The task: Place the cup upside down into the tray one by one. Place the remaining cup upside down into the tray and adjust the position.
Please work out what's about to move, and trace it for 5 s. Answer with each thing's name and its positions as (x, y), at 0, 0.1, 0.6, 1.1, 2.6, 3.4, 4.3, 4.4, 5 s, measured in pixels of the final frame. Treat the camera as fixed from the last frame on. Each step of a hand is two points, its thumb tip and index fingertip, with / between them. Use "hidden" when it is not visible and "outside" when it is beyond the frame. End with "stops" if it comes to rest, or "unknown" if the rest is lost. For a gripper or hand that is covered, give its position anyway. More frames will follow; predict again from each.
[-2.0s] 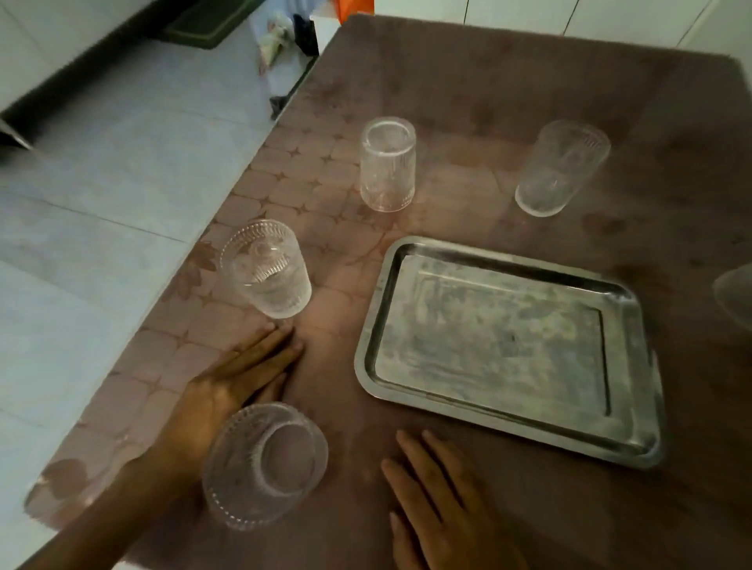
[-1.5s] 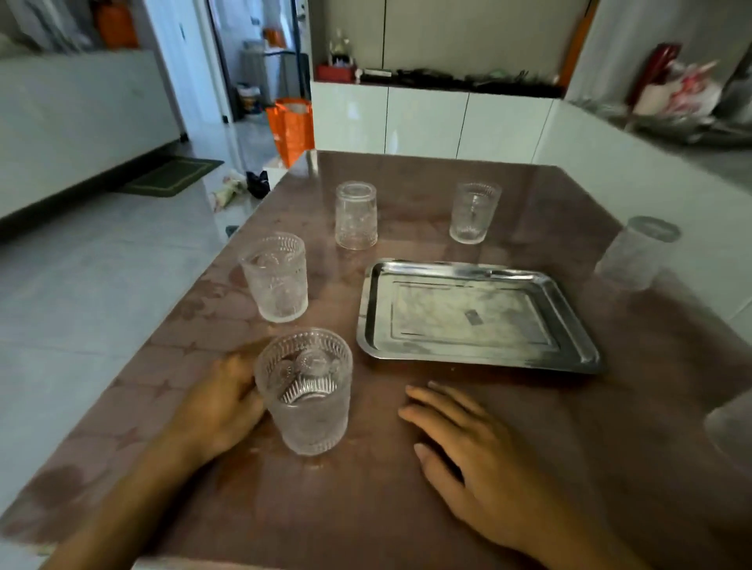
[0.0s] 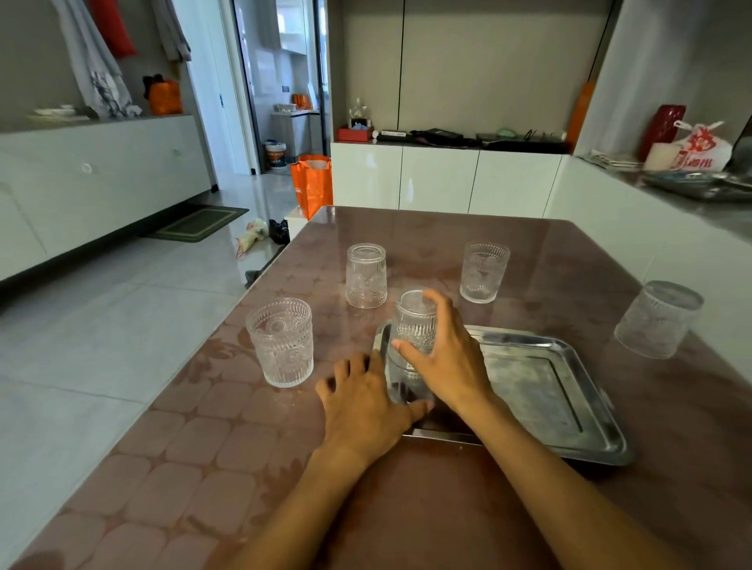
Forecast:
clear ribbed glass cup: (282, 342) (282, 342) (294, 338) (309, 333) (464, 331) (475, 329) stops
clear ribbed glass cup: outside outside outside outside outside outside (524, 336) stops
left hand: (434, 400)/(387, 346) (432, 397)/(385, 343) (348, 325)/(307, 272) (355, 335)/(295, 278) (380, 373)/(376, 361) (397, 379)/(392, 354) (385, 373)/(383, 341) (386, 375)/(383, 344) (375, 365)/(386, 358)
right hand: (393, 344)/(423, 295) (391, 345)/(422, 294) (426, 345)/(465, 280) (440, 407)/(428, 398) (447, 363)/(486, 310) outside (500, 355)/(539, 302) (502, 352)/(542, 301) (635, 319)/(664, 290)

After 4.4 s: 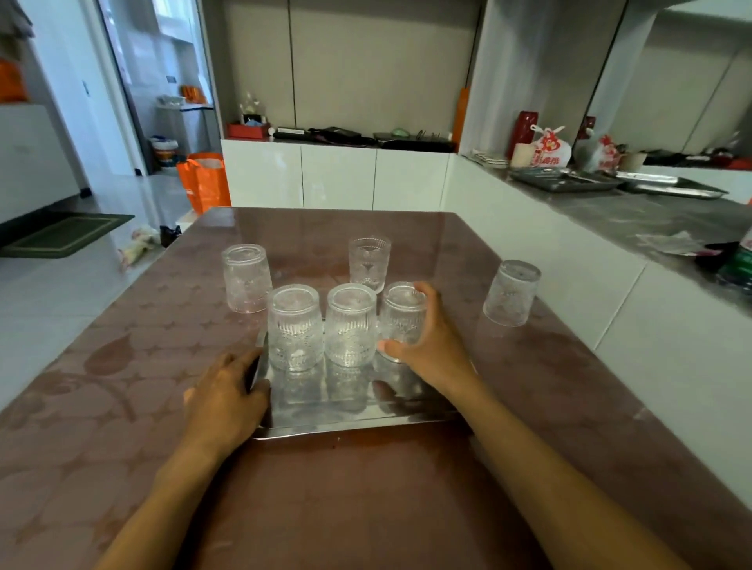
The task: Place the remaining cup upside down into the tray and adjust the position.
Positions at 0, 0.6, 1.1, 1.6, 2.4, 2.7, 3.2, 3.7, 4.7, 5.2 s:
clear ribbed glass cup: (511, 293) (511, 294) (508, 266) (300, 367) stops
clear ribbed glass cup: (247, 277) (247, 277) (247, 277) (247, 277) (247, 277) (249, 277) (243, 229) (375, 300) (361, 365) (361, 365)
left hand: (266, 380)/(264, 349) (251, 372)/(266, 362) (242, 376)/(263, 356) (235, 384)/(266, 354) (242, 302)/(215, 277) (272, 290)/(238, 267) (269, 244)/(223, 203) (368, 352)/(346, 279) (240, 316)/(250, 305) (239, 332)/(240, 317)
right hand: (378, 340)/(411, 287) (495, 295)/(515, 268) (490, 268)/(531, 235) (269, 393)/(290, 332) (314, 379)/(342, 328) (320, 373)/(344, 324) (336, 357)/(359, 315) (351, 323)/(388, 262) (378, 279)/(385, 265) (385, 263)/(368, 246)

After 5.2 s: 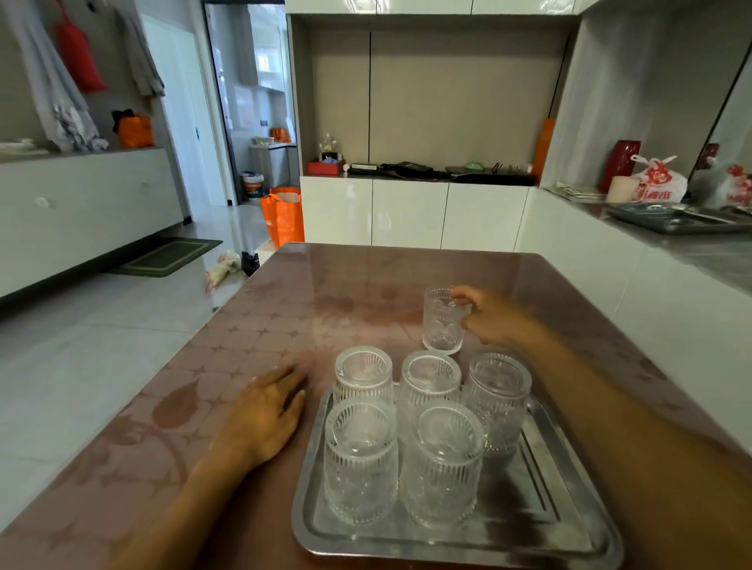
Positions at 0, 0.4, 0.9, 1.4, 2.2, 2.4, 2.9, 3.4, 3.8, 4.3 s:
clear ribbed glass cup: (495, 402) (495, 402) (495, 402) (495, 402) (495, 402) (495, 402) (505, 394) (519, 399) (519, 399) (509, 400)
clear ribbed glass cup: (447, 320) (483, 287) (514, 367) (541, 463) (524, 472) (522, 472) (520, 470) (521, 482) stops
left hand: (301, 389)/(302, 369) (291, 368)/(297, 369) (462, 453)/(374, 294) (651, 565)/(553, 404) outside (292, 456)/(277, 439) (331, 530)/(358, 395) (300, 419)/(316, 358) (379, 408)/(386, 360) (379, 409)/(387, 368)
right hand: (466, 320)/(446, 299) (501, 291)/(493, 293) (588, 418)/(541, 385) outside/(574, 431) (501, 538)/(529, 417) (571, 536)/(560, 399) (548, 526)/(506, 401) (567, 461)/(530, 385) (421, 413)/(409, 375) (518, 423)/(501, 387)

